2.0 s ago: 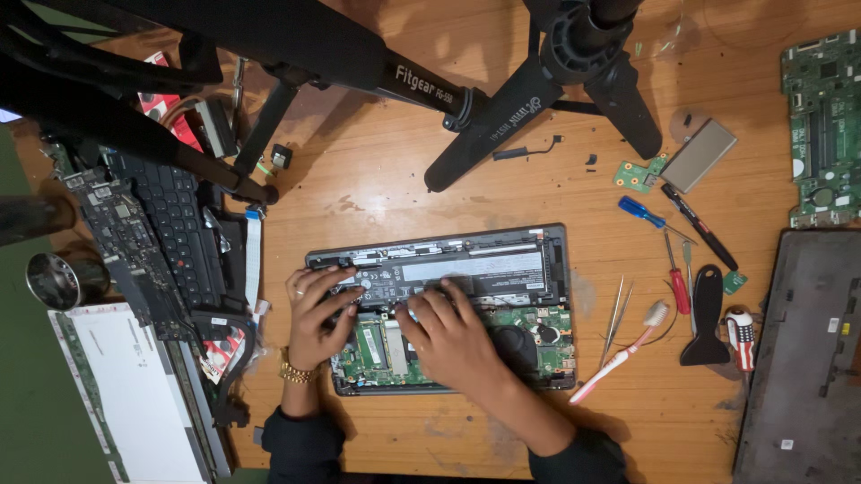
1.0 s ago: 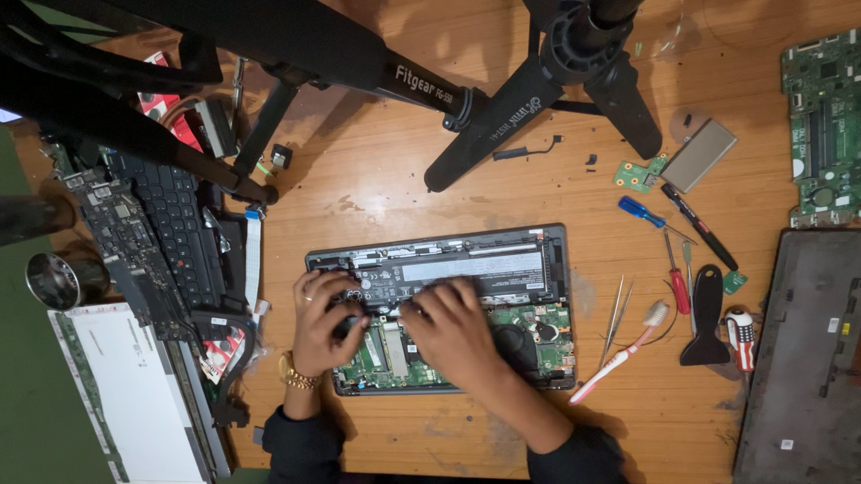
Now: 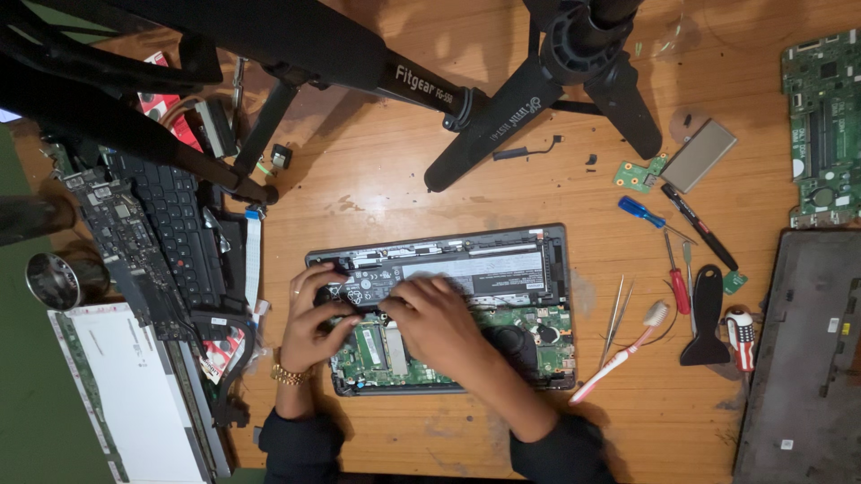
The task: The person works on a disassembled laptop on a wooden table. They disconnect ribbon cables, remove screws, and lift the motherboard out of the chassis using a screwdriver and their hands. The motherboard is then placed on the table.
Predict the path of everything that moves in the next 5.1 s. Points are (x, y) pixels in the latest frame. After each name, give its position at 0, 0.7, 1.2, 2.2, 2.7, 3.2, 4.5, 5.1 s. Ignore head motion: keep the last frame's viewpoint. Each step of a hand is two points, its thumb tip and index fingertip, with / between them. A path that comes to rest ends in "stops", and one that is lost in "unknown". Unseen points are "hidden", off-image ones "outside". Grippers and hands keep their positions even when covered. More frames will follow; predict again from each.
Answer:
left hand: (362, 321)/(350, 315) (385, 330)/(382, 317) (392, 334)/(390, 319) (405, 331)/(403, 322) (397, 325)/(396, 317) (396, 321)/(400, 306) (400, 326)/(399, 309) (394, 319)/(398, 309)
right hand: (395, 317)/(383, 305) (456, 315)/(444, 307) (432, 313)/(431, 312) (417, 313)/(425, 307) (411, 322)/(421, 309) (415, 318)/(422, 309) (419, 311)/(433, 310) (413, 315)/(428, 315)

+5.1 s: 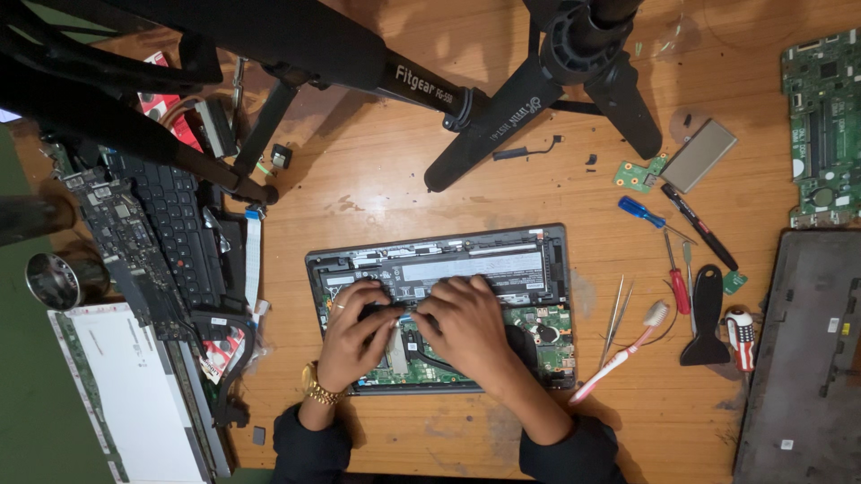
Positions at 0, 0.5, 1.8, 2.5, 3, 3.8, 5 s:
right hand: (413, 315)/(428, 316) (414, 317)/(426, 318) (424, 315)/(416, 309) (413, 315)/(415, 311) (409, 320)/(410, 314) stops

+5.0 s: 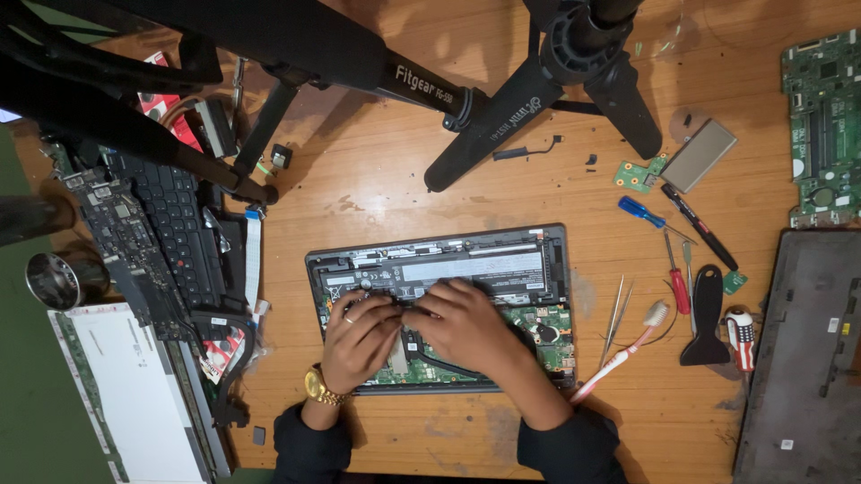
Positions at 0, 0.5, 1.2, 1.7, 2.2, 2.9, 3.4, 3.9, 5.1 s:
right hand: (417, 325)/(411, 318) (408, 322)/(411, 315) (408, 326)/(413, 313) (411, 319)/(412, 311) (414, 311)/(409, 298) (412, 310)/(409, 298) (424, 345)/(419, 333) (425, 341)/(417, 321) (552, 350)/(558, 331)

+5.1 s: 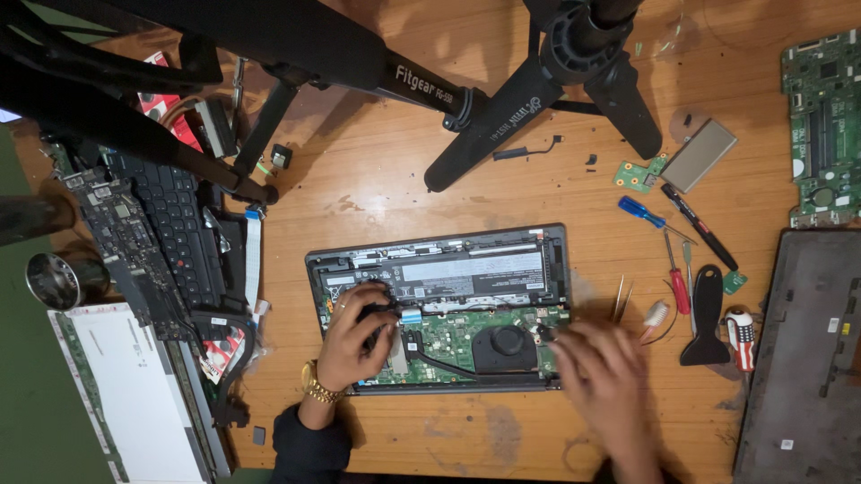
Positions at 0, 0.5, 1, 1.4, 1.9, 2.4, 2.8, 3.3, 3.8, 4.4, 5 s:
left hand: (387, 325)/(390, 321) (522, 342)/(506, 330) (529, 336)/(524, 326) (535, 335)/(521, 326) (528, 334)/(525, 325) (519, 332)/(521, 321) (521, 329)/(523, 322) (514, 347)/(520, 338) (523, 337)/(530, 331) stops

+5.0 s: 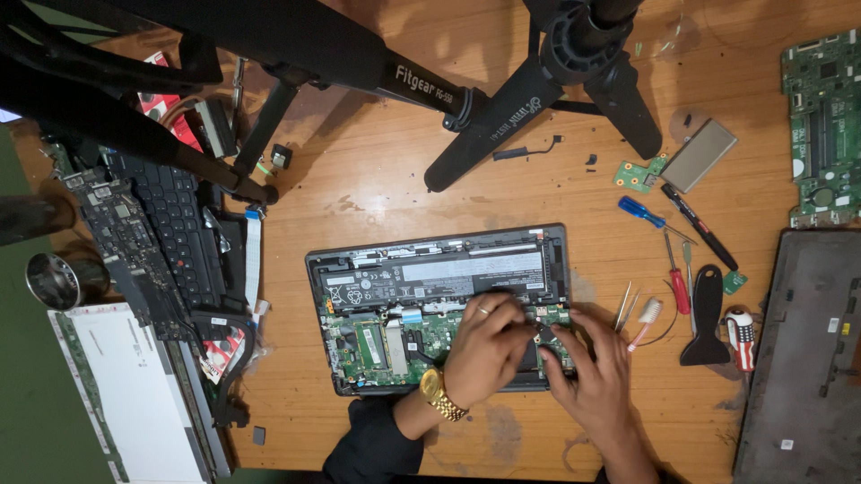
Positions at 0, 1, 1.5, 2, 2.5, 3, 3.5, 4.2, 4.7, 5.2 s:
pink and white toothbrush: (635, 340) (635, 340) (635, 340) (635, 340) (619, 352) stops
left hand: (525, 341)/(535, 333) (518, 355)/(534, 340) (393, 373)/(391, 351) (344, 347)/(342, 328) (291, 344)/(304, 332) (348, 405)/(331, 386) (347, 400)/(343, 384) (343, 407)/(348, 388) (345, 399)/(345, 365) (356, 387)/(346, 338)
right hand: (542, 350)/(557, 328) (543, 349)/(562, 326) (561, 353)/(575, 325) (562, 351)/(569, 338) (512, 393)/(524, 373) (529, 400)/(542, 380) (525, 398)/(538, 381) (406, 442)/(403, 420) (368, 401)/(371, 387) (374, 402)/(379, 393)

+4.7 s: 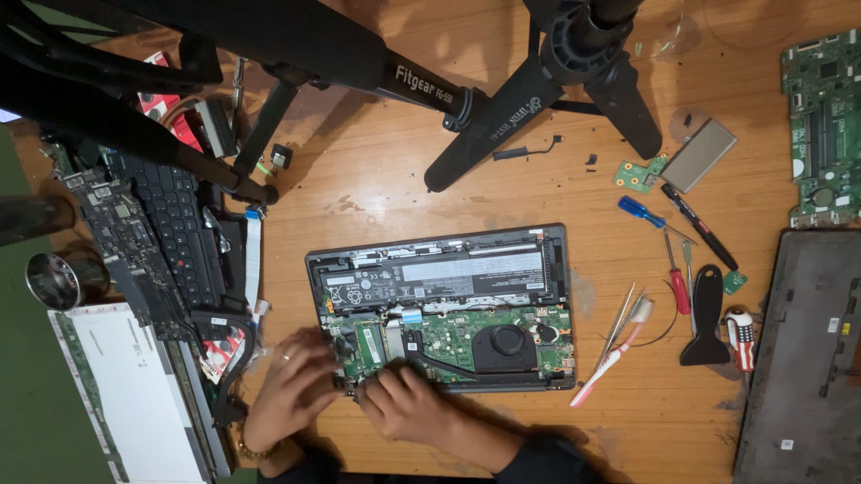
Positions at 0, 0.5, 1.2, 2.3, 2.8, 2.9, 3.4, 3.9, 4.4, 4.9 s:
small ribbon cable with blue tab: (359, 386) (363, 384) (364, 384) (434, 387) (502, 366) (498, 364) (485, 364) (469, 369) (440, 311) (432, 306)
left hand: (345, 399)/(345, 365) (356, 387)/(346, 338) (354, 387)/(348, 340) (348, 385)/(342, 340) (337, 386)/(337, 339) (335, 385)/(335, 339) stops
right hand: (368, 401)/(371, 387) (374, 402)/(380, 393) (376, 401)/(378, 394) (443, 387)/(443, 389) (515, 378)/(494, 368) (510, 378)/(494, 361) (470, 359)/(476, 352) (464, 370)/(471, 378) (451, 321)/(447, 320) (460, 290)/(457, 303)

